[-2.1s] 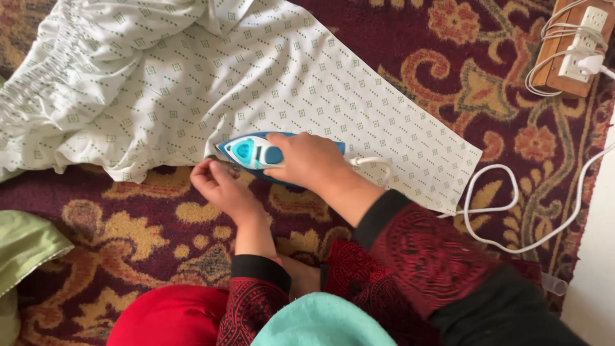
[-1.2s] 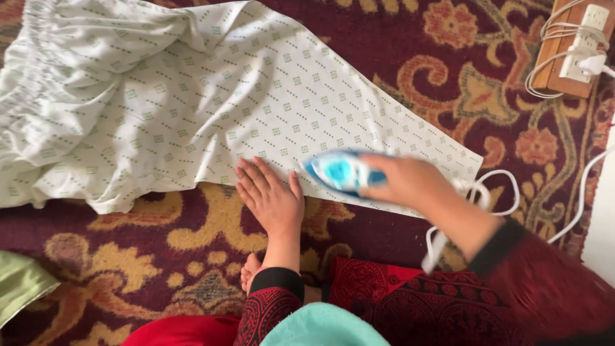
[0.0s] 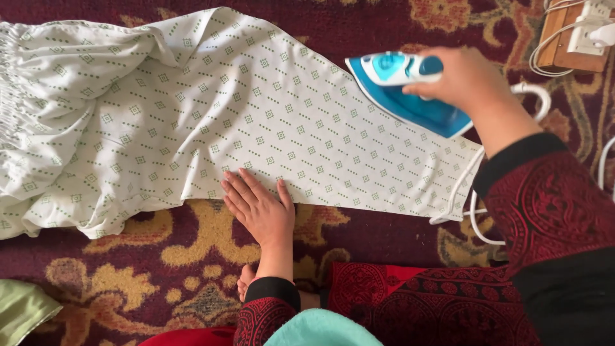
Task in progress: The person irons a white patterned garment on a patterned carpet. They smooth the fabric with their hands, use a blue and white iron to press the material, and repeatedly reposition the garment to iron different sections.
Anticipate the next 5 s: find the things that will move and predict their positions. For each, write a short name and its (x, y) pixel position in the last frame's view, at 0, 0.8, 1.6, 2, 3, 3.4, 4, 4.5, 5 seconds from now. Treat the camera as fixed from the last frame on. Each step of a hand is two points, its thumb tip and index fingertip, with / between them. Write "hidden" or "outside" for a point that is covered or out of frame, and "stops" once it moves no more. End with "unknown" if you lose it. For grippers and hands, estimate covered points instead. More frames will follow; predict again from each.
blue and white iron: (411, 91) (383, 90) (423, 125) (316, 126) (359, 115) (380, 151) (298, 95) (340, 200) (304, 213)
white patterned trousers: (202, 120) (202, 120) (202, 120) (197, 124) (192, 122) (192, 122) (192, 122) (188, 123) (202, 121)
left hand: (280, 179)/(239, 169) (278, 179)/(243, 167) (274, 181)/(242, 169) (217, 201)/(193, 204) (286, 188)/(256, 170) (289, 186)/(254, 168) (273, 187)/(236, 175) (196, 208)/(171, 204) (244, 196)/(225, 181)
right hand: (404, 94)/(418, 58) (378, 95)/(383, 61) (417, 120)/(440, 90) (304, 117)/(325, 86) (351, 115)/(364, 80) (379, 157)/(379, 119) (288, 91)/(307, 51) (326, 189)/(349, 159) (290, 222)/(302, 193)

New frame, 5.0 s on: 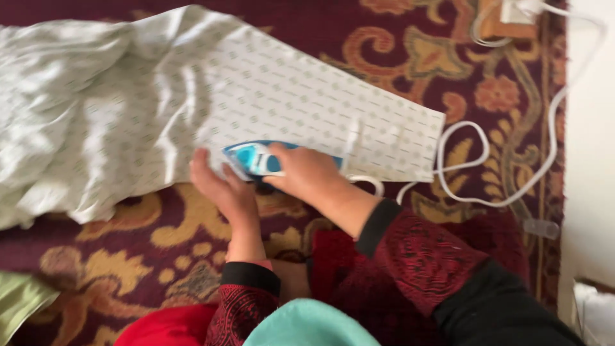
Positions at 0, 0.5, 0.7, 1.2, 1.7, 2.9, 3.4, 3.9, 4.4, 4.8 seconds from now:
blue and white iron: (274, 161) (465, 133) (487, 74) (469, 44) stops
white patterned trousers: (183, 115) (183, 115) (183, 115) (183, 115) (183, 115) (190, 151) (264, 50) (288, 82) (299, 78) (304, 91)
left hand: (224, 167)/(204, 152) (300, 165)/(271, 143) (303, 163)/(275, 141) (302, 161)/(274, 140) (331, 180)/(330, 163) (124, 70)/(113, 39) outside (281, 172)/(268, 172) (282, 191)/(273, 195) (271, 203)/(256, 206)
right hand: (265, 178)/(275, 154) (455, 129)/(473, 113) (481, 75)/(510, 67) (461, 61)/(472, 53) (448, 192)/(447, 188) (349, 186)/(338, 175) (384, 194)/(391, 180) (384, 167)/(388, 169) (429, 194)/(420, 185) (416, 183)/(417, 188)

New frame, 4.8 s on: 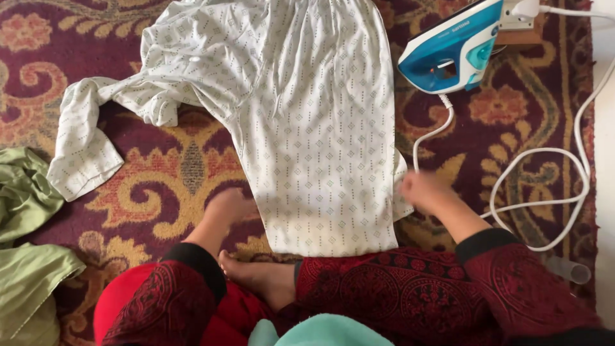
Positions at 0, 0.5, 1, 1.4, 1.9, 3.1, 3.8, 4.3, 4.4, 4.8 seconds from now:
blue and white iron: (452, 53) (452, 53) (452, 53) (452, 53) (452, 53) (452, 53) (452, 53) (452, 53) (452, 53) (435, 61)
white patterned trousers: (288, 106) (286, 109) (283, 108) (278, 108) (273, 113) (279, 118) (277, 111) stops
left hand: (253, 206)/(244, 208) (255, 177)/(251, 179) (235, 151)/(232, 156) (239, 125)/(231, 128) (230, 128)/(226, 128) (224, 136)/(218, 133) (262, 140)/(235, 125) stops
right hand: (399, 194)/(403, 200) (412, 194)/(406, 191) (403, 160)/(409, 158) (387, 121)/(396, 119) (389, 115)/(396, 112) (349, 134)/(365, 110) (345, 139)/(364, 113) (370, 134)/(388, 112) (416, 115)/(433, 110) (443, 69)/(473, 47)

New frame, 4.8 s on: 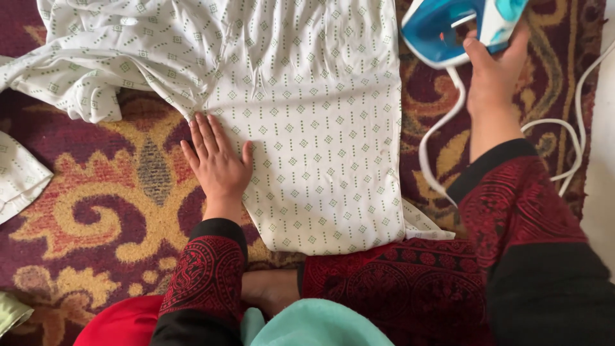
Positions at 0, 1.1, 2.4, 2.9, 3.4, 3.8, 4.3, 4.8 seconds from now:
blue and white iron: (461, 29) (359, 166) (226, 125) (229, 150) (228, 164) (262, 144) (276, 183) (227, 143)
white patterned trousers: (259, 94) (259, 94) (242, 84) (253, 79) (257, 81) (250, 78) (254, 84) (245, 81)
left hand: (250, 140)/(208, 116) (247, 149)/(213, 121) (240, 193)/(234, 201) (253, 198)/(254, 200) (250, 200)/(254, 202) (248, 200)/(251, 202) (254, 199)/(253, 202) (249, 201)/(235, 213)
right hand: (470, 40)/(512, 13) (358, 182)/(346, 148) (220, 137)/(217, 98) (215, 154)/(221, 120) (221, 170)/(220, 137) (245, 146)/(259, 111) (271, 197)/(270, 161) (219, 158)/(216, 119)

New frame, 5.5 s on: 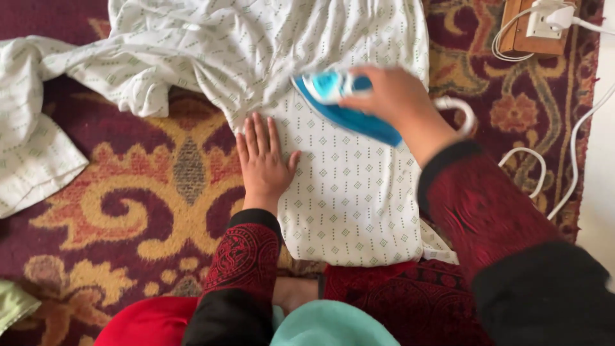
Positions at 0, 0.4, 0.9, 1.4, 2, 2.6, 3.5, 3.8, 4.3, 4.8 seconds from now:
blue and white iron: (348, 104) (376, 161) (438, 83) (474, 156) (513, 93) (514, 88) (514, 88) (514, 88) (514, 88) (498, 83)
white patterned trousers: (288, 96) (288, 96) (288, 96) (288, 96) (288, 96) (297, 96) (286, 115) stops
left hand: (301, 150)/(270, 118) (297, 154)/(265, 120) (297, 151)/(270, 118) (289, 153)/(265, 124) (237, 137)/(229, 121) (250, 128)/(219, 115) (315, 154)/(319, 141) (312, 145)/(314, 105) (313, 139)/(298, 97) (291, 160)/(269, 123)
right hand: (337, 105)/(349, 78) (358, 178)/(360, 146) (421, 75)/(439, 73) (452, 175)/(469, 157) (480, 121)/(503, 113) (403, 132)/(414, 136) (370, 161)/(369, 145) (362, 167)/(362, 136) (442, 138)/(463, 139) (497, 106)/(514, 95)

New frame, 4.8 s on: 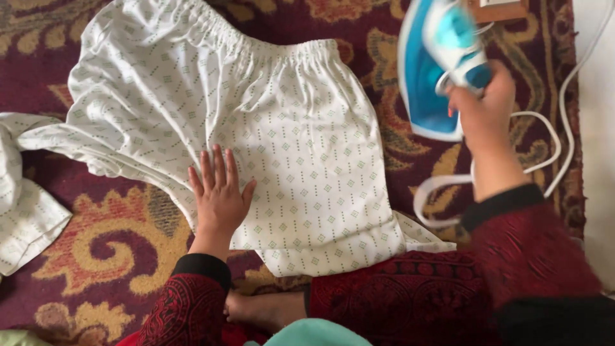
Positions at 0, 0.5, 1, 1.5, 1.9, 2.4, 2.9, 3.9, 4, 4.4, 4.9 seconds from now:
blue and white iron: (444, 67) (337, 144) (267, 122) (289, 171) (217, 153) (220, 199) (230, 157) (428, 171) (461, 120) (470, 57) (479, 80)
white patterned trousers: (250, 139) (249, 135) (240, 139) (234, 141) (223, 138) (225, 138) (242, 129) (236, 144) (237, 142) (239, 142) (233, 144)
left hand: (255, 181)/(227, 149) (222, 117)/(203, 112) (198, 121)/(191, 122) (193, 169)/(184, 172) (190, 172)/(183, 175) (192, 140)/(184, 135) (220, 72)/(217, 72) (169, 189)/(165, 184) (172, 190)/(175, 192) (183, 198)/(178, 197) (185, 199)/(177, 197)
right hand: (447, 92)/(462, 77) (336, 154)/(342, 125) (251, 132)/(264, 106) (272, 172)/(291, 143) (199, 138)/(224, 132) (210, 200)/(249, 167) (218, 159)/(248, 126) (433, 173)/(447, 150) (465, 131)/(485, 114) (466, 81)/(501, 68) (456, 137)/(479, 128)

